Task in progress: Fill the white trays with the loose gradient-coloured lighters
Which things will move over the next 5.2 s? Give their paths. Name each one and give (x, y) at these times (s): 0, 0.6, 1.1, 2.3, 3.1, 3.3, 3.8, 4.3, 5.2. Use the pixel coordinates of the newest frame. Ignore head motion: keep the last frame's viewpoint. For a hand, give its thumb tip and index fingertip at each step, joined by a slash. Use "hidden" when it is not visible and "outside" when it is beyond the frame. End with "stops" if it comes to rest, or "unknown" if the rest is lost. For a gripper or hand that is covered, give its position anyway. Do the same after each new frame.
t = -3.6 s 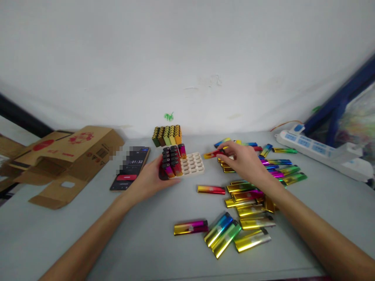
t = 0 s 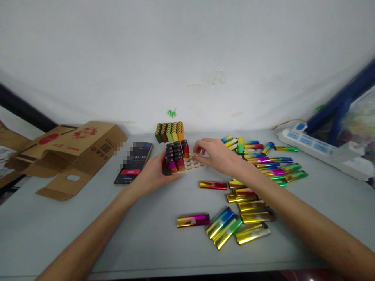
red and gold lighter: (213, 185) (209, 176) (217, 160) (229, 161) (195, 155) (189, 153) stops
magenta and gold lighter: (193, 221) (193, 221) (193, 221) (193, 221) (193, 221) (193, 221) (193, 221) (193, 221) (206, 163)
right hand: (194, 158)/(195, 157) (212, 178)/(216, 175) (217, 158)/(217, 159) (219, 158)/(231, 170) (190, 155)/(189, 153) (186, 155)/(184, 151) (187, 156)/(186, 153) (194, 188)/(198, 180) (211, 159)/(209, 153)

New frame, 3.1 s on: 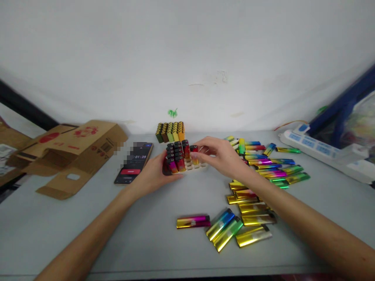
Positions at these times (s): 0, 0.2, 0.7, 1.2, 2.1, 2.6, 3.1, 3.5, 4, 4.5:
red and gold lighter: (195, 155) (189, 154) (188, 154) (187, 154) (187, 154) (187, 154) (187, 154) (187, 154) (187, 154) hidden
magenta and gold lighter: (193, 222) (193, 222) (193, 222) (193, 222) (207, 164) (217, 166) (226, 162) (227, 162) (203, 165) (190, 159)
right hand: (191, 155)/(189, 154) (186, 155)/(185, 152) (187, 157)/(187, 154) (194, 189)/(198, 181) (212, 160)/(209, 154) (211, 154)/(207, 157) (210, 155)/(221, 170) (216, 157)/(227, 169) (198, 163)/(196, 161) (189, 159)/(185, 155)

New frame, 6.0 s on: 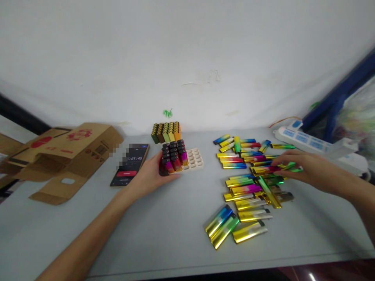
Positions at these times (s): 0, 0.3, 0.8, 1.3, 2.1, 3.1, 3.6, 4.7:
magenta and gold lighter: (264, 169) (263, 168) (234, 148) (224, 155) (226, 158) (189, 161) (182, 163) (184, 166)
right hand: (276, 169)/(270, 169) (269, 168)/(268, 167) (238, 145)/(235, 140) (223, 141)/(219, 144) (215, 156)/(229, 168) (187, 163)/(184, 158) (184, 170)/(186, 169) (234, 163)/(234, 161)

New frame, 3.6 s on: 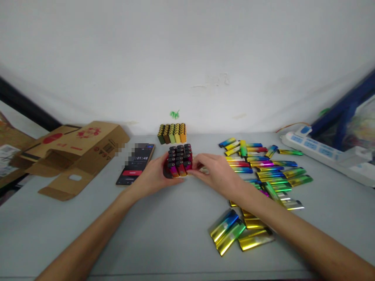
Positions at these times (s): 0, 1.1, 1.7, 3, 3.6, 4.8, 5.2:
red and gold lighter: (239, 164) (237, 164) (238, 155) (230, 157) (197, 151) stops
right hand: (190, 172)/(193, 170) (240, 167)/(240, 165) (237, 145)/(235, 148) (224, 151)/(224, 156) (196, 148)/(196, 149) (261, 142)/(260, 144) (258, 181)/(258, 180)

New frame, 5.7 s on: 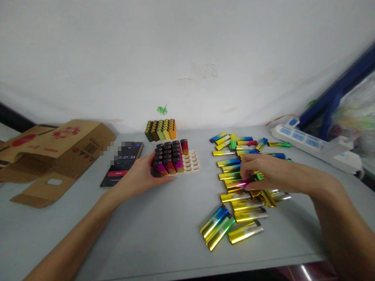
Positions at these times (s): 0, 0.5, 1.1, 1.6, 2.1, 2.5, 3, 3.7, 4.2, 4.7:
magenta and gold lighter: (240, 185) (226, 157) (227, 153) (232, 154) (211, 154) (195, 154) (186, 151) stops
magenta and gold lighter: hidden hidden hidden hidden hidden hidden hidden (250, 157) (250, 153) (243, 140)
right hand: (243, 185)/(247, 184) (230, 158)/(229, 153) (223, 147)/(221, 151) (218, 149)/(233, 165) unknown

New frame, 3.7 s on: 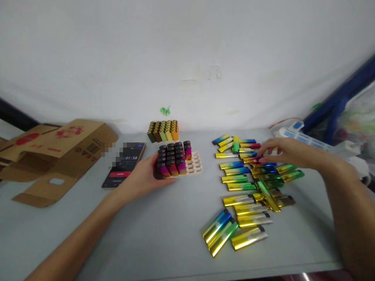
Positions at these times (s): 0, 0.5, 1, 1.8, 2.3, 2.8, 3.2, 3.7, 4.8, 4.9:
magenta and gold lighter: (254, 160) (254, 156) (248, 143) (230, 160) (220, 155) (190, 156) stops
red and gold lighter: (250, 146) (250, 146) (250, 146) (250, 146) (250, 146) (250, 146) (250, 146) hidden (252, 129) (244, 138)
right hand: (257, 159)/(257, 158) (256, 159)/(256, 157) (249, 136)/(248, 139) (214, 156)/(233, 170) (213, 153)/(213, 157) (189, 158)/(186, 154) (188, 159)/(187, 157) (225, 146)/(223, 144) (254, 121)/(253, 126) (243, 126)/(242, 133)

